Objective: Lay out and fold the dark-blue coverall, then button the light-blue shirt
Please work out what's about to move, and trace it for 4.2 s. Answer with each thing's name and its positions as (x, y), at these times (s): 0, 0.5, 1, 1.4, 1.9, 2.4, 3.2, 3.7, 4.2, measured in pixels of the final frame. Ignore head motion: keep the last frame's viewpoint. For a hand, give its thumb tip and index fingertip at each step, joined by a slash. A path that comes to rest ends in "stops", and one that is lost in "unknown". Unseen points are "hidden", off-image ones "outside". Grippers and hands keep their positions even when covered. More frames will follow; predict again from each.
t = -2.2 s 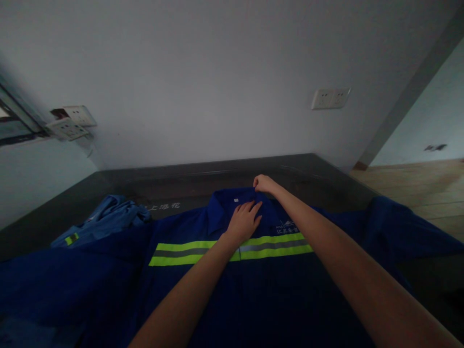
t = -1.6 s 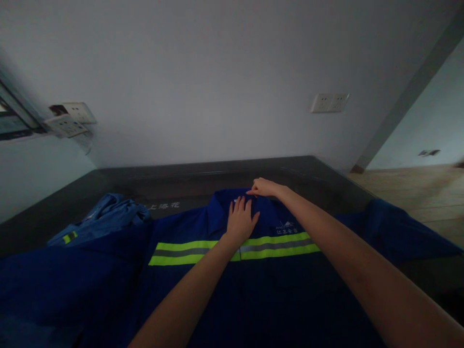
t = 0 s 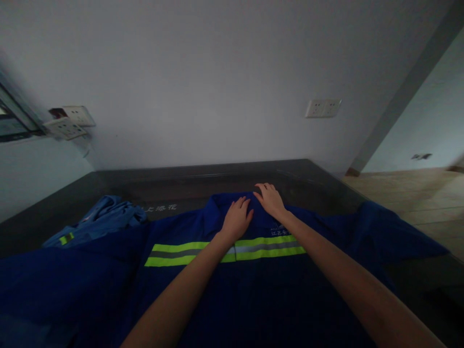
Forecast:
left hand: (252, 209)/(251, 199) (210, 201)/(209, 199) (218, 206)/(212, 200) (211, 199)/(212, 201) (212, 202)/(211, 198) (219, 205)/(217, 197) (212, 202)/(210, 192) (225, 209)/(218, 198) (226, 209)/(221, 197)
right hand: (255, 193)/(255, 187) (224, 202)/(217, 202) (225, 198)/(220, 195) (218, 203)/(221, 201) (219, 213)/(219, 208) (234, 231)/(237, 222) (226, 198)/(231, 202) (244, 192)/(245, 196) (236, 192)/(237, 193)

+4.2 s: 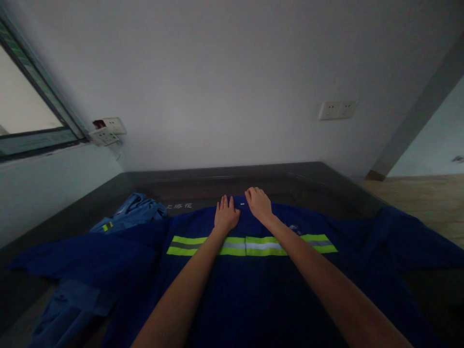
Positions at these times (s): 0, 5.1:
dark-blue coverall with reflective stripe: (246, 275) (236, 282)
left hand: (236, 208)/(232, 197) (38, 265)/(38, 255)
right hand: (246, 193)/(247, 194) (222, 215)/(222, 205)

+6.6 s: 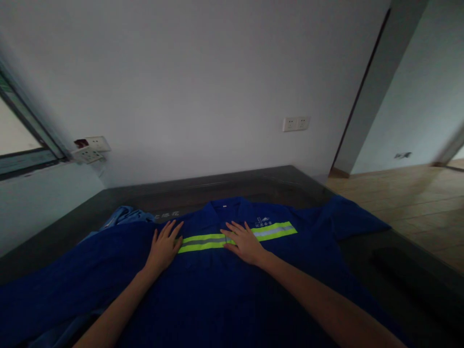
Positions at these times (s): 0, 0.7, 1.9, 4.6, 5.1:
dark-blue coverall with reflective stripe: (232, 273) (239, 270) (243, 261) (237, 266) (236, 268)
left hand: (180, 237)/(182, 223) (260, 224)/(267, 221) (301, 203)/(299, 204) (346, 271)/(350, 256) (346, 272)/(350, 258)
right hand: (223, 246)/(220, 231) (283, 206)/(279, 210) (390, 223)/(386, 229) (394, 223)/(394, 226) (439, 213)/(389, 204)

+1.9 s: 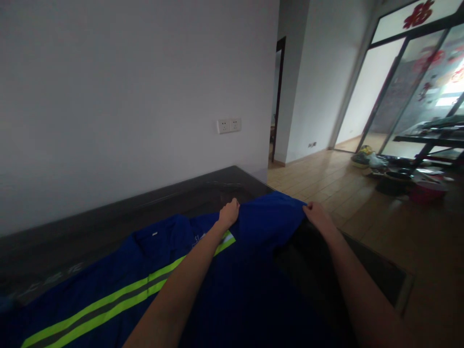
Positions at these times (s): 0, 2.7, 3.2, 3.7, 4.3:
dark-blue coverall with reflective stripe: (181, 300) (172, 312) (168, 318) (171, 320) (164, 334)
left hand: (240, 205)/(238, 206) (275, 272)/(278, 252) (275, 273)/(278, 254) (273, 274)/(276, 252) (142, 239)/(164, 235)
right hand: (304, 207)/(303, 212) (307, 206)/(307, 208) (327, 193)/(300, 191) (329, 196)/(332, 181) (203, 283)/(187, 284)

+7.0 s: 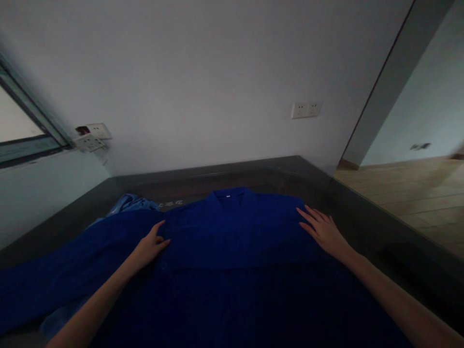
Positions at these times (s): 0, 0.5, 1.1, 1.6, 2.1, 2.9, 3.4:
left hand: (175, 237)/(167, 223) (174, 238)/(172, 227) (169, 258)/(177, 243) unknown
right hand: (300, 224)/(297, 209) (324, 207)/(318, 202) (295, 200)/(298, 201) (301, 196)/(303, 194) (284, 200)/(284, 194) (279, 207)/(284, 195) (278, 211)/(279, 201)

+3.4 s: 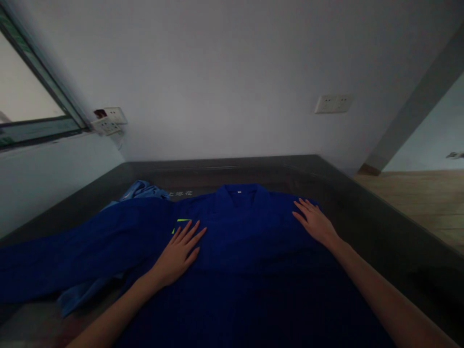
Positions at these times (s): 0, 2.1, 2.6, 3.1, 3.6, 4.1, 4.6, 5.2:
dark-blue coverall with reflective stripe: (243, 269) hidden (227, 244) (233, 246) (227, 267) (231, 264) (234, 264) (239, 262)
right hand: (294, 213)/(294, 203) (188, 270)/(182, 258) (174, 253)/(175, 236) (176, 252)/(176, 237) (223, 185)/(209, 193) (242, 213)/(239, 204) (288, 209)/(285, 202) (288, 222)/(287, 217)

